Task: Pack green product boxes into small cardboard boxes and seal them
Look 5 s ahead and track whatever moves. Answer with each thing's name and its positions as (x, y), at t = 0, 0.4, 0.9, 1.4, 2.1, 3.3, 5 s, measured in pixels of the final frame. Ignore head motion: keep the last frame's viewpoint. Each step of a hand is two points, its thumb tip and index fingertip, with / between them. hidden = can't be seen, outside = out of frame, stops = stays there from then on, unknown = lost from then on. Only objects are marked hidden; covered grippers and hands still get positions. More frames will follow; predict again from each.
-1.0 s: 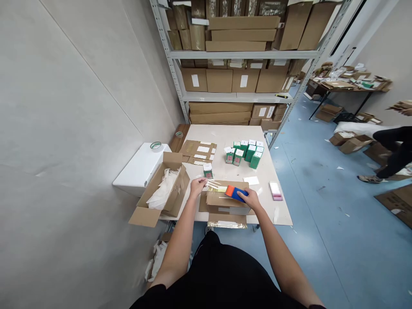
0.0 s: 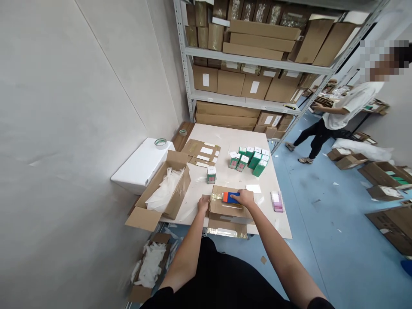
orange and blue tape dispenser: (231, 198) (231, 200) (238, 199) (275, 206) (274, 206) (270, 220) (270, 225)
small cardboard shipping box: (227, 208) (227, 208) (230, 209) (230, 207) (230, 206) (230, 206) (240, 195)
left hand: (213, 199)/(210, 196) (220, 211)/(217, 192) (218, 208)/(214, 192) (218, 206)/(215, 192) (218, 206)/(214, 191) (218, 205)/(213, 191) (222, 184)/(216, 180)
right hand: (230, 195)/(237, 197) (231, 197)/(238, 197) (235, 199)/(244, 198) (274, 204)/(282, 205) (273, 205)/(280, 205) (261, 211)/(260, 210) unknown

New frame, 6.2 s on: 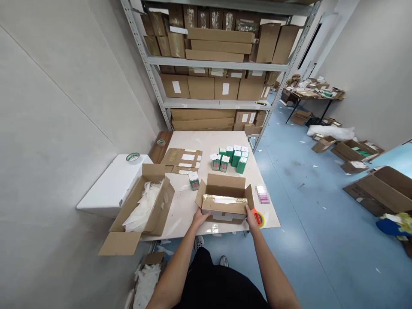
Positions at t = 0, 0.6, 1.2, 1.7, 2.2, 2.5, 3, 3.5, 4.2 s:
small cardboard shipping box: (225, 200) (226, 205) (224, 209) (226, 211) (209, 223) (188, 236) (168, 273) (166, 283) (186, 251)
left hand: (209, 213)/(205, 207) (212, 201)/(209, 197) (209, 226)/(208, 210) (209, 224)/(210, 225) (190, 248)/(195, 248) (171, 273)/(174, 272) (153, 305)/(156, 304) outside (175, 287)/(178, 286)

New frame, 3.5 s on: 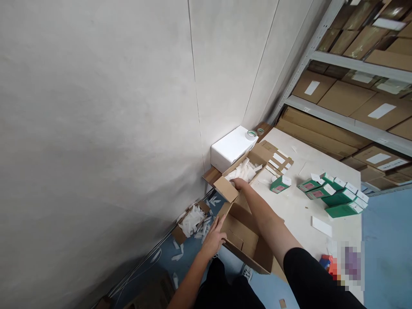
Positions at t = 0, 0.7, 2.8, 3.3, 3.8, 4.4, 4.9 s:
small cardboard shipping box: (246, 238) (271, 232) (322, 215) (322, 215) (322, 215) (322, 215) (326, 221)
green product box: (280, 184) (280, 184) (278, 181) (268, 178) (273, 170) (303, 201) (262, 206)
handful of white packing filler: hidden (247, 173) (307, 219) stops
left hand: (222, 239)/(225, 242) (244, 246)/(248, 248) (285, 183)/(286, 178) (274, 175)/(268, 168) (281, 163)/(276, 155) (310, 187)/(304, 181) (294, 222)/(294, 206)
right hand: (236, 188)/(229, 180) (269, 180)/(261, 175) (295, 179)/(290, 178) (286, 174)/(274, 174) (295, 171)/(287, 170) (343, 204)/(339, 203) (364, 233)/(357, 227)

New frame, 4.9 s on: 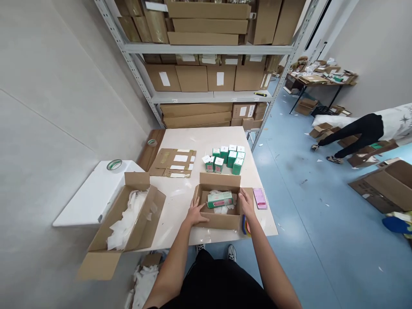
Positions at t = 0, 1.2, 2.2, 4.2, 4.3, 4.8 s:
small cardboard shipping box: (220, 204) (177, 224) (177, 219) (204, 208) stops
left hand: (207, 221)/(205, 203) (187, 246)/(189, 248) (177, 243)/(179, 243) (191, 235)/(189, 211) (190, 237)/(189, 211) (181, 229)/(187, 211)
right hand: (239, 194)/(240, 188) (172, 216)/(171, 206) (133, 202)/(135, 204) (224, 210)/(228, 198) (221, 215)/(223, 202) (230, 225)/(222, 212)

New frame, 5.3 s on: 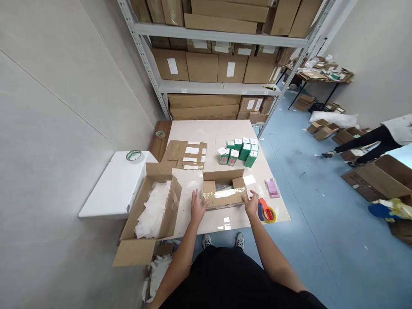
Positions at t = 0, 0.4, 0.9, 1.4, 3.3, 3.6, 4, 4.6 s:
orange and blue tape dispenser: (266, 212) (266, 212) (266, 212) (265, 208) hidden (239, 194) (236, 190) (237, 194)
small cardboard shipping box: (224, 191) (225, 191) (226, 191) (232, 193) (230, 200) stops
left hand: (207, 202)/(197, 189) (215, 181)/(213, 168) (223, 208)/(218, 188) (229, 209)/(227, 193) (238, 188)/(237, 188) (236, 185)/(235, 185) (222, 183)/(224, 184) (201, 191)/(202, 194)
right hand: (245, 195)/(250, 191) (244, 195)/(250, 189) (258, 195)/(261, 191) (258, 211)/(263, 209) unknown

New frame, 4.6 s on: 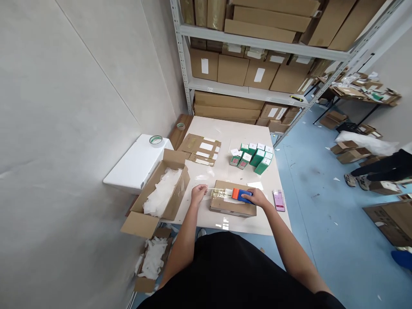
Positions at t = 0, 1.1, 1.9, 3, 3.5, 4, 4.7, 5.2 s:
orange and blue tape dispenser: (241, 196) (238, 195) (243, 197) (277, 205) (261, 200) (224, 182) (208, 183) (242, 186)
small cardboard shipping box: (232, 199) hidden (239, 200) (239, 198) (228, 195) (215, 191) (212, 191) (241, 194)
right hand: (242, 194)/(246, 198) (238, 194)/(244, 195) (241, 198)/(246, 195) (276, 203)/(283, 206) (263, 197)/(267, 202) (226, 180)/(234, 184) (208, 182)/(218, 179) (241, 184)/(250, 183)

